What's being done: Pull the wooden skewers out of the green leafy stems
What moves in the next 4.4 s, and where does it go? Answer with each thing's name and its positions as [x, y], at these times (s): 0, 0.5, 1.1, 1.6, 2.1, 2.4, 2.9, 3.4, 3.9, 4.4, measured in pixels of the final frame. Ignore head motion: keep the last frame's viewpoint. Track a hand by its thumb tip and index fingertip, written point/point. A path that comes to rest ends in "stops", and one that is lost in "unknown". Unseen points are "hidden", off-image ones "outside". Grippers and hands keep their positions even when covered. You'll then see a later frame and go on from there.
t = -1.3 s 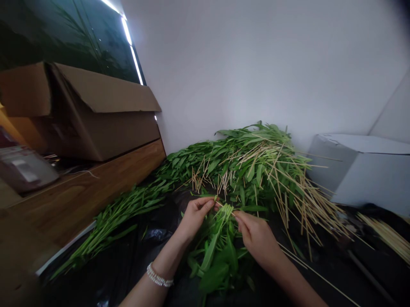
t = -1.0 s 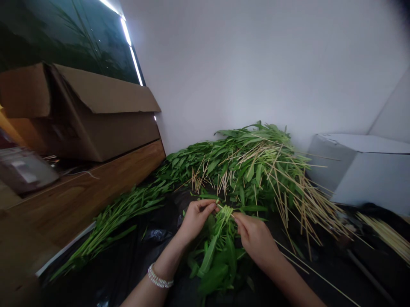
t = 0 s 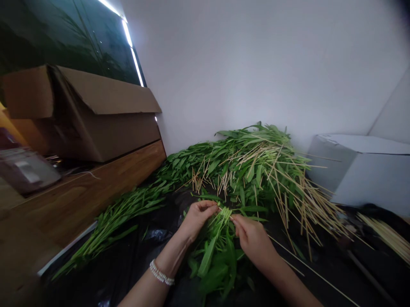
wooden skewer: [259, 237] [260, 236] hidden hidden [273, 208] [254, 229] [251, 234] stops
bunch of green leafy stems: [217, 245] [217, 243] hidden hidden [235, 202] [216, 233] [212, 237] stops
left hand: [219, 207]/[219, 206] [220, 206]/[221, 207] [213, 218]/[218, 216] [216, 222]/[219, 221] [208, 196]/[209, 194] [212, 199]/[211, 196] [215, 202]/[215, 199] [216, 204]/[216, 200] [219, 207]/[217, 203] [216, 202]/[218, 203]

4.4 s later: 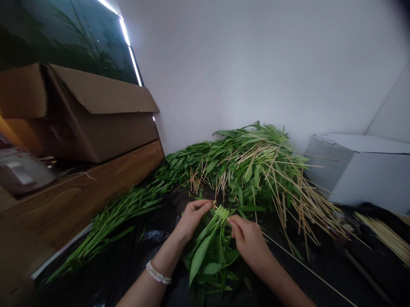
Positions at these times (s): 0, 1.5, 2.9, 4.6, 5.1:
wooden skewer: [247, 236] [229, 222] [242, 189] [232, 133] [232, 149]
bunch of green leafy stems: [209, 239] [201, 228] [218, 174] [224, 137] [223, 138]
left hand: [214, 203]/[215, 203] [210, 203]/[210, 204] [205, 203]/[208, 204] [230, 146]/[231, 144] [241, 153]/[244, 153]
right hand: [232, 221]/[226, 227] [232, 223]/[227, 229] [247, 202]/[240, 205] unknown

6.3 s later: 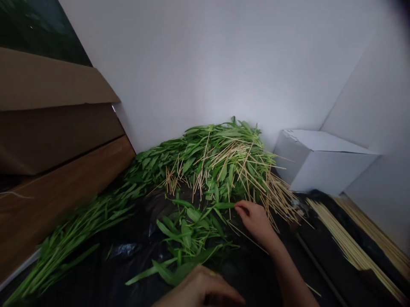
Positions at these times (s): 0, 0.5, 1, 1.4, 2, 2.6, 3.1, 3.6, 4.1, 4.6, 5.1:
wooden skewer: [266, 252] [272, 253] [270, 251] [262, 237] [254, 234] [247, 229] [241, 232] [241, 231] [241, 232] [241, 233] [239, 235]
green leafy stems: hidden hidden hidden hidden [191, 244] [194, 232] [195, 234] [194, 231] [194, 232] [193, 233] [191, 234]
left hand: outside [206, 276]/[204, 251] [183, 206]/[187, 199] [167, 213]/[169, 205] [185, 246]/[186, 243] [202, 212]/[202, 211] [199, 212]/[200, 209] [197, 211]/[198, 208] [198, 210]/[199, 209] [199, 212]/[199, 211] [200, 214]/[200, 214]
right hand: [238, 208]/[234, 209] [247, 229]/[245, 230] [244, 227]/[242, 229] [237, 217]/[236, 220] [227, 219]/[226, 224] [225, 215]/[219, 213] [219, 223]/[213, 217] [219, 221]/[213, 216] [218, 222]/[213, 216] [218, 223]/[211, 218] [217, 224]/[211, 220]

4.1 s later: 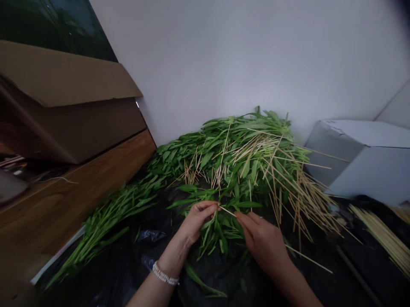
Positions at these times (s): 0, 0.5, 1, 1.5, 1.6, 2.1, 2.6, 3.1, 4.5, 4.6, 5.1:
wooden skewer: [274, 239] [273, 240] [272, 242] [270, 233] [274, 224] [276, 223] [272, 224] [270, 229] [268, 239] [268, 240] [267, 243]
green leafy stems: [215, 229] [214, 229] [211, 230] [223, 230] [235, 229] [297, 228] [280, 239] [231, 234] [220, 237] stops
left hand: [219, 207]/[219, 204] [220, 208]/[220, 207] [221, 211]/[221, 210] [216, 205]/[218, 204] [207, 197]/[209, 196] [205, 216]/[208, 216] [211, 206]/[211, 203] [207, 199]/[208, 192] [216, 206]/[216, 202] [217, 207]/[217, 204] [218, 210]/[217, 206]
right hand: [241, 221]/[234, 214] [241, 222]/[233, 215] [240, 223]/[232, 217] [247, 218]/[240, 216] [259, 212]/[252, 208] [264, 209]/[256, 214] [259, 211]/[252, 208] [251, 215]/[244, 211] [239, 223]/[232, 215] [239, 223]/[232, 215] [239, 225]/[230, 217]

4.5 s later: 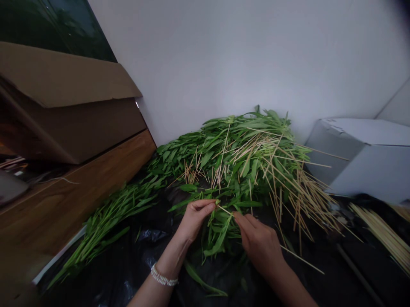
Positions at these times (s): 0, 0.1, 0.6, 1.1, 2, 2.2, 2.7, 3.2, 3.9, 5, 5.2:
wooden skewer: [268, 238] [269, 239] [267, 242] [265, 243] [285, 216] [286, 216] [281, 215] [270, 228] [282, 216] [267, 232] [266, 236]
green leafy stems: [220, 236] [220, 236] [219, 237] [217, 238] [274, 238] [279, 238] [244, 223] [229, 235] [245, 227] [222, 229] [220, 233]
left hand: [216, 206]/[216, 202] [217, 207]/[217, 203] [218, 209]/[217, 205] [225, 214]/[223, 212] [208, 234]/[220, 240] [205, 240]/[220, 249] [209, 260]/[215, 258] [220, 201]/[224, 196] [218, 209]/[224, 207] [216, 201]/[216, 198] [217, 201]/[218, 199]
right hand: [239, 222]/[232, 214] [239, 222]/[232, 215] [240, 224]/[230, 217] [238, 225]/[230, 218] [275, 205]/[268, 203] [276, 205]/[270, 203] [270, 206]/[263, 204] [250, 216]/[241, 211] [270, 210]/[265, 203] [246, 219]/[239, 212] [243, 221]/[234, 214]

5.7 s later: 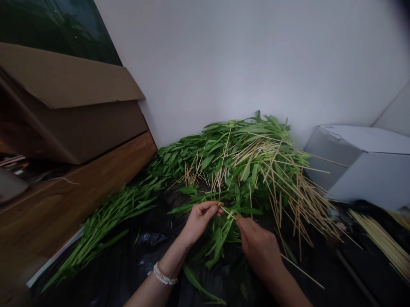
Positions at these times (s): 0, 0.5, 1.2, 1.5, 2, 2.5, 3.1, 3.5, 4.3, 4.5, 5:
wooden skewer: [269, 245] [268, 246] [264, 245] [263, 245] [271, 228] [268, 232] [264, 240] [263, 243] [265, 246] stops
green leafy stems: [220, 237] [219, 238] [217, 242] [216, 241] [229, 224] [226, 222] [218, 230] [216, 232] stops
left hand: [220, 207]/[224, 205] [221, 209]/[225, 208] [226, 219]/[229, 211] [220, 212]/[221, 211] [199, 195]/[205, 196] [202, 205]/[203, 200] [213, 206]/[215, 202] [218, 208]/[218, 204] stops
right hand: [242, 224]/[235, 219] [241, 226]/[234, 220] [238, 225]/[231, 222] [239, 224]/[232, 221] [260, 218]/[256, 214] [254, 220]/[249, 215] [243, 224]/[236, 218] [240, 226]/[232, 219] stops

